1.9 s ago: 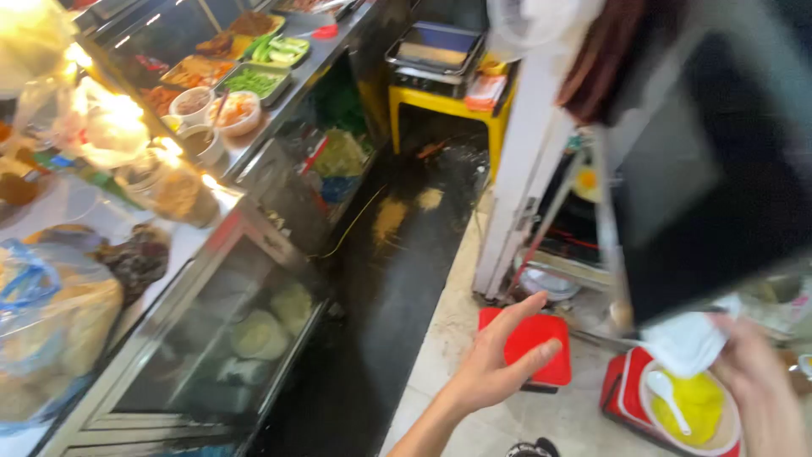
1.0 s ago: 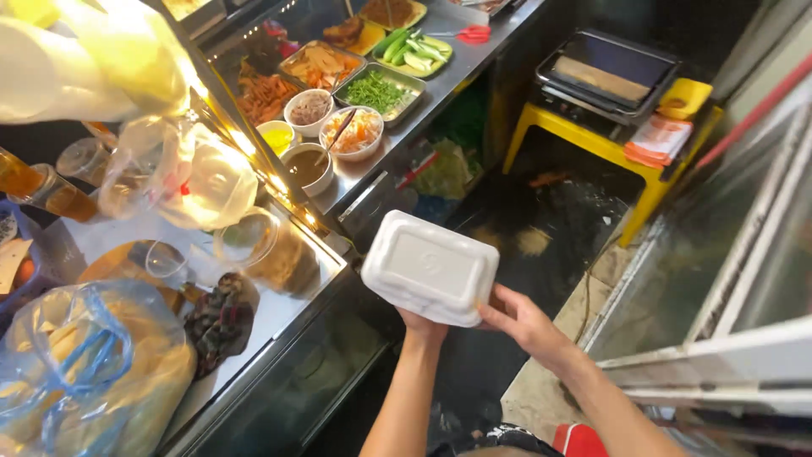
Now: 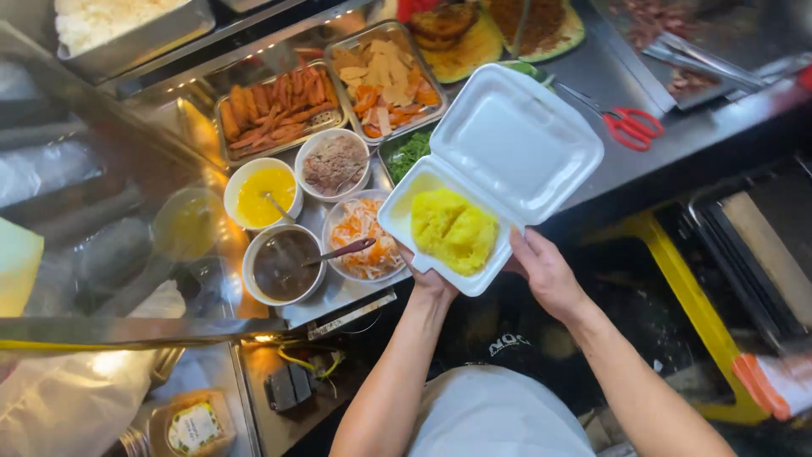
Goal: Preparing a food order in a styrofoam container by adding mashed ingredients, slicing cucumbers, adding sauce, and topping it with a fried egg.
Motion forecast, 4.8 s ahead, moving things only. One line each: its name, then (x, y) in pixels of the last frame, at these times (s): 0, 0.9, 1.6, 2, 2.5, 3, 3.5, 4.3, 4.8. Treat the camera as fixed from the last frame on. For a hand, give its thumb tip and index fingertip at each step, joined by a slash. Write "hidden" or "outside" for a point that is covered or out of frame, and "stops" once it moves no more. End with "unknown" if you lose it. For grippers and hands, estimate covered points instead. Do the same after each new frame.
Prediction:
white styrofoam container: (488, 180) (304, 260) (300, 246) (295, 247) (288, 241) (279, 182) (263, 184) (271, 187) (322, 222)
metal pate spoon: hidden (368, 155) (354, 164) (353, 166) (353, 156) (359, 216) (375, 132) (386, 183) (378, 156)
left hand: (390, 225)/(437, 191) (333, 296)/(325, 282) (294, 297)/(305, 270) (292, 293)/(301, 268) (292, 284)/(301, 260) (289, 234)/(304, 201) (281, 246)/(290, 210) (270, 244)/(285, 207) (307, 277)/(321, 246)
right hand: (515, 236)/(493, 230) (382, 138)/(377, 142) (371, 170)/(362, 166) (367, 165)/(360, 166) (383, 136)/(373, 143) (406, 235)/(390, 222) (407, 129)/(393, 129) (443, 183)/(427, 178) (391, 150)/(385, 148)

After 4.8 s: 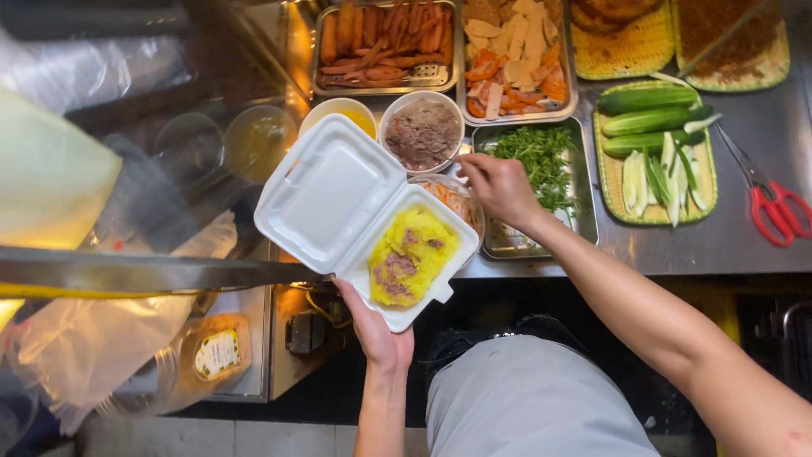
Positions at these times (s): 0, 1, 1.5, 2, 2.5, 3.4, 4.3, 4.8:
white styrofoam container: (368, 223) (740, 206) (726, 195) stops
metal pate spoon: (447, 161) (555, 147) stops
red-handled scissors: (765, 193) outside outside outside outside outside outside outside
cucumber strip: hidden hidden hidden hidden (644, 181) (741, 162) (766, 216) (777, 223)
left hand: (337, 284)/(358, 246) (704, 217)/(705, 219) (692, 203)/(665, 202) (642, 192)/(633, 171) (652, 191)/(641, 172) (732, 149)/(715, 143) (757, 208)/(742, 206) (772, 227)/(760, 210)
right hand: (465, 165)/(458, 157) outside outside outside (807, 311)/(811, 269) outside/(774, 297) outside/(803, 318) outside/(788, 306)

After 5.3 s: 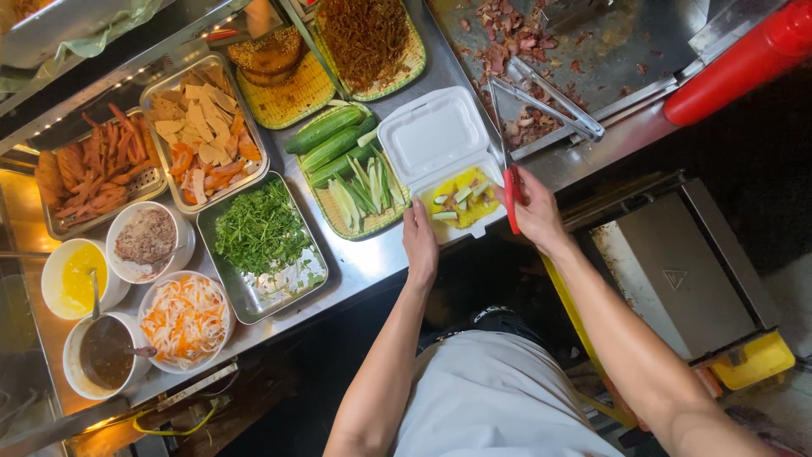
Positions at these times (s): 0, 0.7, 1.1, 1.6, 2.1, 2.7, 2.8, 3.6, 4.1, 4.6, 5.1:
white styrofoam container: (444, 166) (382, 185) (387, 187) (427, 171) (455, 175) (438, 182) (439, 182) (430, 180) (430, 171) (411, 198) (298, 299)
red-handled scissors: (509, 171) (470, 185) (490, 180) stops
red squeeze bottle: (738, 66) (738, 66) (751, 70) (622, 165) (476, 252) (529, 233) (531, 243) (605, 197) (699, 107) (759, 63) hidden
metal tongs: (549, 99) (549, 99) (549, 99) (549, 99) (549, 99) (549, 99) (549, 99) (549, 99) (549, 99) (549, 99) (482, 123)
left hand: (416, 202)/(427, 212) (351, 226)/(374, 208) (358, 225)/(380, 205) (388, 218)/(417, 197) (399, 223)/(424, 202) (389, 232)/(417, 208) (388, 231)/(416, 209) (385, 229)/(417, 207) (394, 214)/(426, 194) (387, 240)/(410, 215) (281, 372)/(300, 325)
right hand: (494, 192)/(505, 168) (486, 192)/(490, 178) (744, 76)/(682, 82) (718, 167)/(683, 95) (493, 252)/(510, 206) (539, 226)/(569, 194) (537, 230)/(571, 195) (598, 201)/(637, 165) (728, 118)/(639, 138) (642, 100)/(629, 104) (520, 151)/(530, 133)

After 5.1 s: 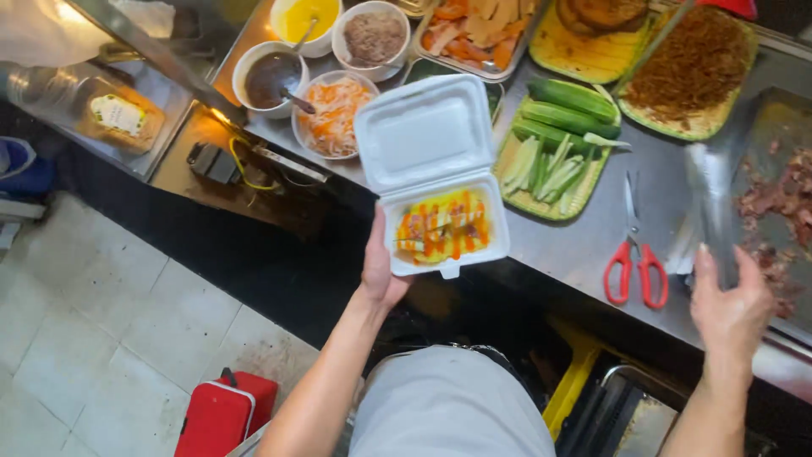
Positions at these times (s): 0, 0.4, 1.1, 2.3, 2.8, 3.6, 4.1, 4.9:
white styrofoam container: (431, 178) (201, 178) (214, 149) (211, 116) (202, 131) (225, 135) (194, 128) (98, 339)
metal tongs: (713, 213) (302, 155) (293, 140) (203, 166) (262, 125) (207, 148) (194, 162) (33, 225)
left hand: (383, 208)/(422, 195) (171, 221)/(206, 191) (180, 189)/(218, 164) (182, 164)/(219, 139) (171, 177)/(207, 151) (194, 176)/(231, 153) (164, 175)/(198, 147) (99, 386)/(114, 351)
right hand: (708, 266)/(731, 263) (348, 182)/(351, 153) (333, 164)/(343, 137) (272, 195)/(267, 161) (309, 161)/(319, 127) (263, 174)/(274, 143) (265, 191)/(259, 154) (114, 207)/(124, 213)

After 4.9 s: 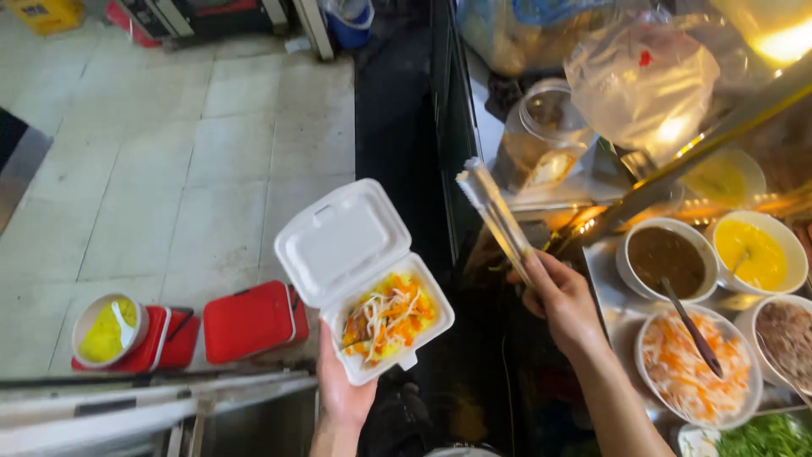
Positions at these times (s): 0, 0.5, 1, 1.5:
white styrofoam container: (363, 282) (261, 242) (171, 208) (92, 177)
metal tongs: (499, 222) (296, 75) (204, 57) outside
right hand: (534, 260)/(516, 254) (315, 88)/(311, 100) (237, 66)/(239, 82) (13, 80)/(37, 98)

